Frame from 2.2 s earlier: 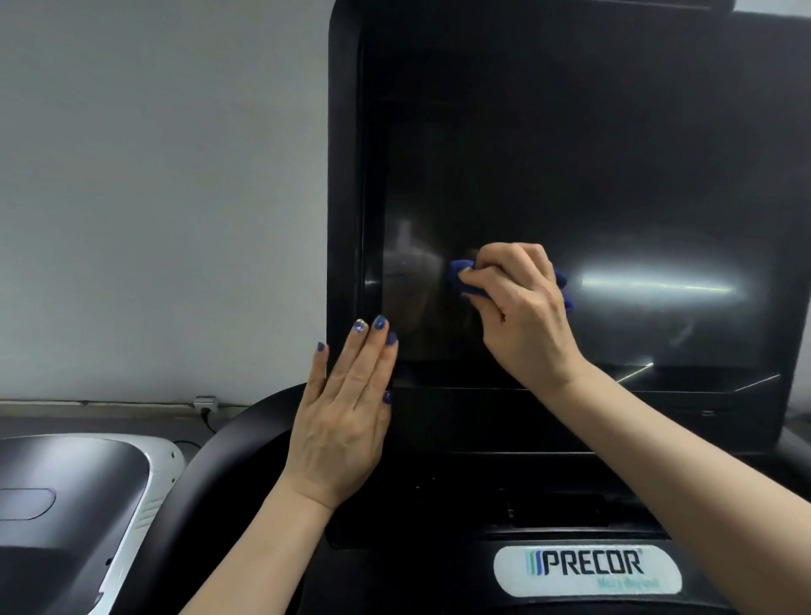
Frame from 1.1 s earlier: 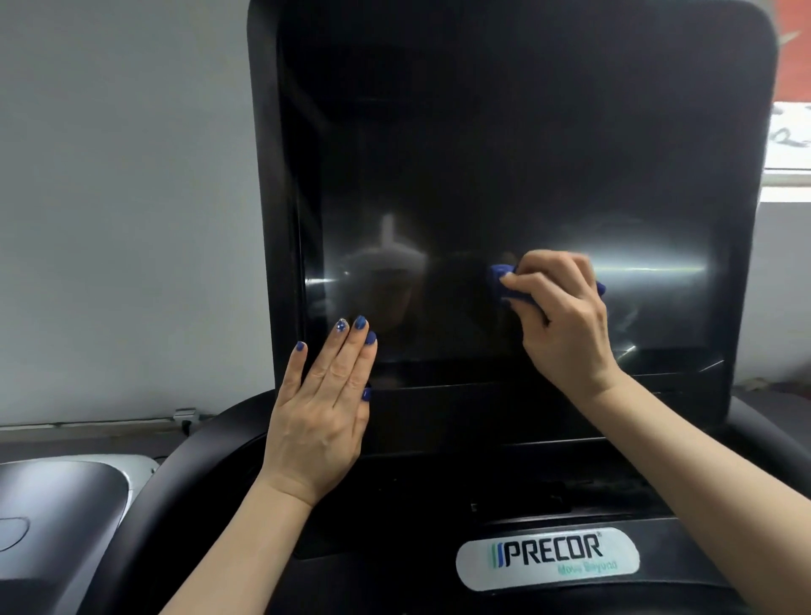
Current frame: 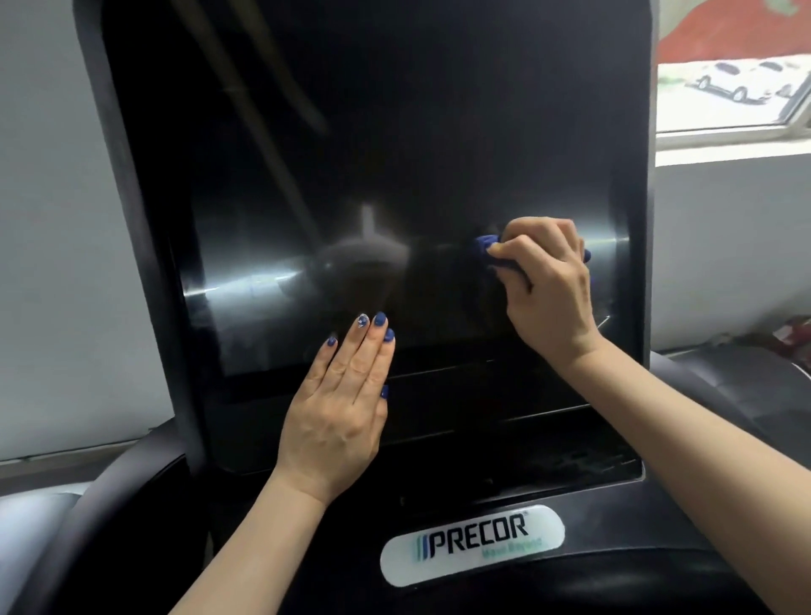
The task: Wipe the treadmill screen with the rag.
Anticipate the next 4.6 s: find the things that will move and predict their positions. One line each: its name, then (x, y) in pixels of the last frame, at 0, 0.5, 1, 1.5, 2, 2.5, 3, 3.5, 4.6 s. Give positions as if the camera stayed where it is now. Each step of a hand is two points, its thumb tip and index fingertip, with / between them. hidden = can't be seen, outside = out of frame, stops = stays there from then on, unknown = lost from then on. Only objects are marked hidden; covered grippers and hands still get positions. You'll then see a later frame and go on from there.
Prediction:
blue rag: (489, 247) (528, 273) (543, 259) (575, 270) (603, 277) (596, 291) (571, 309) (525, 293) (456, 315)
left hand: (373, 378)/(379, 327) (372, 378)/(378, 328) (374, 378)/(378, 327) (373, 378)/(377, 326) (371, 379)/(377, 327) (372, 379)/(378, 327) (372, 379)/(376, 326) (372, 380)/(378, 329) (251, 424)/(248, 368)
right hand: (499, 257)/(495, 255) (543, 272)/(541, 277) (554, 262)/(553, 266) (589, 268)/(586, 277) (617, 277)/(614, 283) (605, 293)/(602, 300) (585, 314)/(585, 315) (538, 300)/(534, 301) (461, 320)/(462, 317)

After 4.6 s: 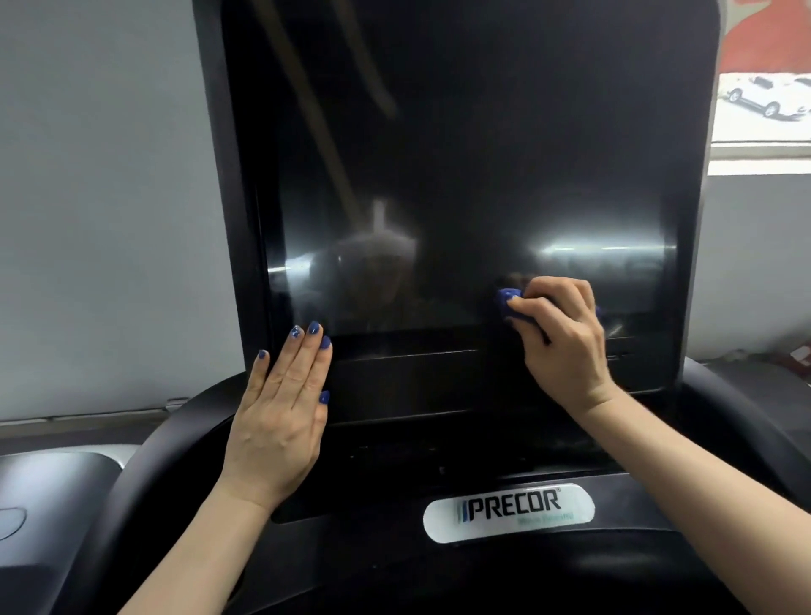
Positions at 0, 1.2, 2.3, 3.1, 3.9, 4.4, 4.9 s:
blue rag: (509, 299) (497, 315) (415, 315) (379, 281) (426, 357) (438, 367) (388, 385)
left hand: (315, 385)/(316, 333) (295, 396)/(298, 348) (283, 406)/(288, 355) (265, 433)/(271, 376) (275, 434)/(277, 379) (278, 431)/(274, 377) (267, 451)/(263, 391)
right hand: (514, 304)/(515, 302) (416, 311)/(412, 300) (338, 333)/(328, 327) (299, 288)/(291, 276) (349, 369)/(338, 361) (357, 368)/(351, 360) (310, 394)/(301, 380)

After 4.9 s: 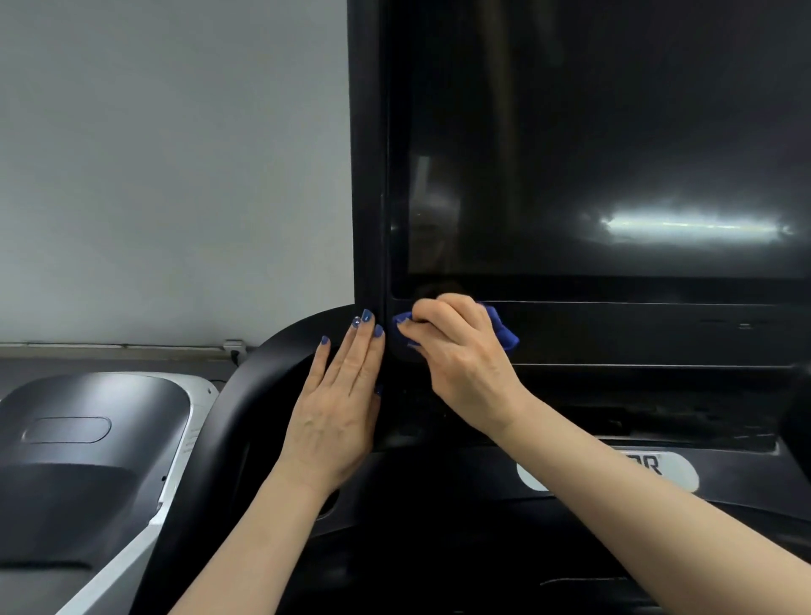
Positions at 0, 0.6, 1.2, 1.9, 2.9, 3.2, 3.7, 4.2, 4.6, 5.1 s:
blue rag: (499, 330) (513, 345) (476, 332) (526, 346) (522, 316) (649, 348) (635, 345) (561, 311) (593, 311) (702, 352)
left hand: (369, 382)/(372, 323) (371, 381)/(370, 328) (401, 385)/(405, 332) (429, 387)/(437, 337) (448, 391)/(452, 338) (456, 387)/(461, 334) (456, 388)/(461, 336) (456, 387)/(461, 335) (461, 392)/(462, 335) (504, 393)/(514, 339)
right hand: (417, 331)/(409, 317) (437, 352)/(422, 343) (487, 330)/(483, 323) (534, 350)/(528, 338) (532, 321)/(527, 311) (554, 349)/(546, 341) (550, 359)/(537, 351) (570, 311)/(565, 304) (607, 307)/(600, 305) (607, 350)/(592, 347)

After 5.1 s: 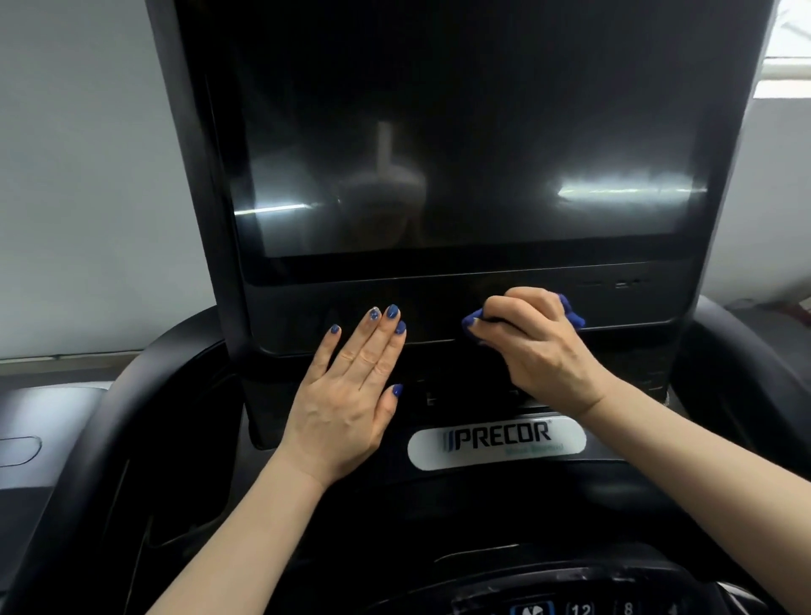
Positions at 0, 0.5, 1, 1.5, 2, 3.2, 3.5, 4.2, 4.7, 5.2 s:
blue rag: (570, 314) (508, 323) (529, 288) (556, 289) (593, 302) (676, 249) (673, 326) (719, 343) (638, 377) (600, 387)
left hand: (390, 374)/(393, 318) (407, 374)/(411, 316) (434, 364)/(441, 309) (439, 365)/(444, 307) (463, 359)/(472, 305) (503, 343)/(513, 287) (503, 343)/(511, 289) (505, 345)/(512, 290) (452, 389)/(468, 338) (425, 404)/(433, 349)
right hand: (483, 321)/(472, 319) (520, 320)/(511, 318) (541, 284)/(536, 285) (569, 285)/(563, 285) (601, 298)/(597, 299) (692, 248)/(685, 252) (687, 323)/(683, 320) (652, 352)/(638, 356) (674, 372)/(643, 373) (631, 380)/(600, 388)

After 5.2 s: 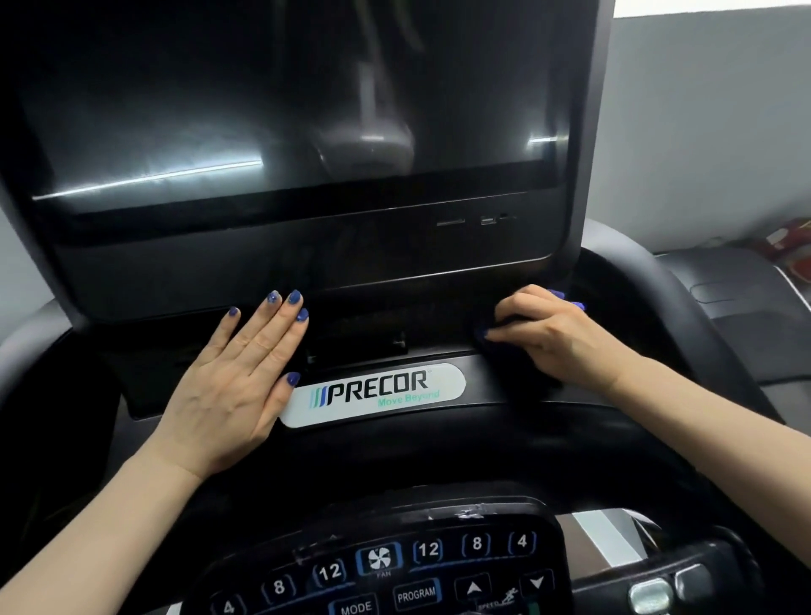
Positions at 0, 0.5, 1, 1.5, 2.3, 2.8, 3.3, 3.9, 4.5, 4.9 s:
blue rag: (489, 332) (476, 312) (448, 323) (446, 333) (351, 333) (336, 352) (305, 341) (270, 349) (206, 359) (156, 363)
left hand: (289, 362)/(295, 304) (268, 410)/(260, 351) (263, 422)/(255, 363) (261, 424)/(252, 365) (254, 431)/(245, 370) (254, 432)/(244, 370) (206, 441)/(194, 381) (193, 451)/(176, 391) (166, 461)/(152, 402) (164, 463)/(153, 403)
right hand: (519, 323)/(489, 333) (505, 307)/(475, 297) (462, 338)/(442, 319) (482, 323)/(447, 326) (358, 321)/(356, 322) (359, 342)/(337, 346) (315, 327)/(307, 329) (290, 334)/(264, 335) (226, 350)/(201, 349) (182, 360)/(156, 355)

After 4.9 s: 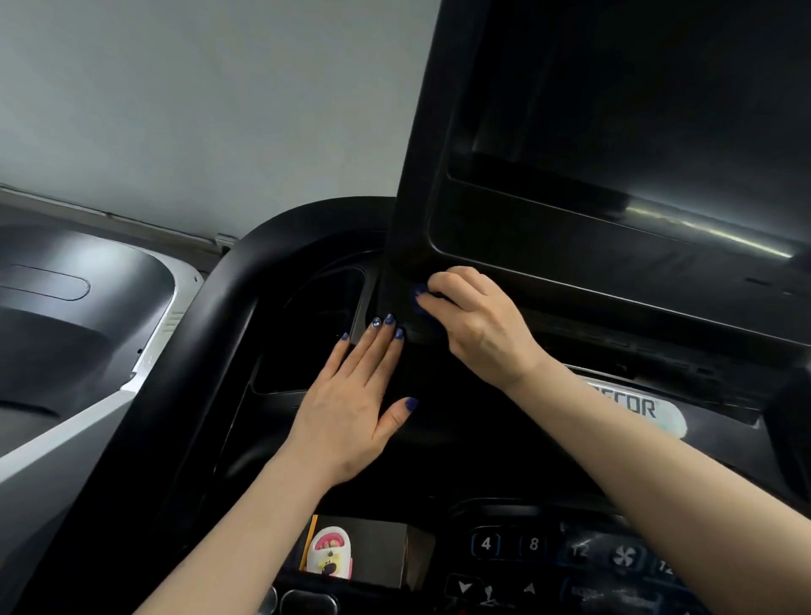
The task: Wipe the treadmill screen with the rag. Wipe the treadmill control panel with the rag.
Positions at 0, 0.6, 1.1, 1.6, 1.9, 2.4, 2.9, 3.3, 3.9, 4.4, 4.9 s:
blue rag: (421, 299) (386, 294) (487, 339) (466, 340) (403, 324) (392, 280) (362, 314) (339, 340) (296, 402) (241, 459) (250, 498)
left hand: (413, 390)/(395, 332) (402, 394)/(381, 339) (404, 394)/(381, 339) (402, 395)/(382, 338) (325, 364)/(317, 313) (257, 330)/(233, 282) (254, 333)/(235, 283) (243, 365)/(236, 309) (198, 434)/(212, 370) (181, 447)/(188, 384) (181, 449)/(189, 386)
right hand: (443, 305)/(426, 292) (403, 298)/(389, 293) (504, 331)/(481, 333) (482, 339)/(465, 336) (425, 323)/(406, 318) (353, 292)/(334, 283) (349, 291)/(349, 286) (367, 363)/(348, 349) (314, 413)/(293, 401) (261, 471)/(239, 444) (285, 492)/(270, 497)

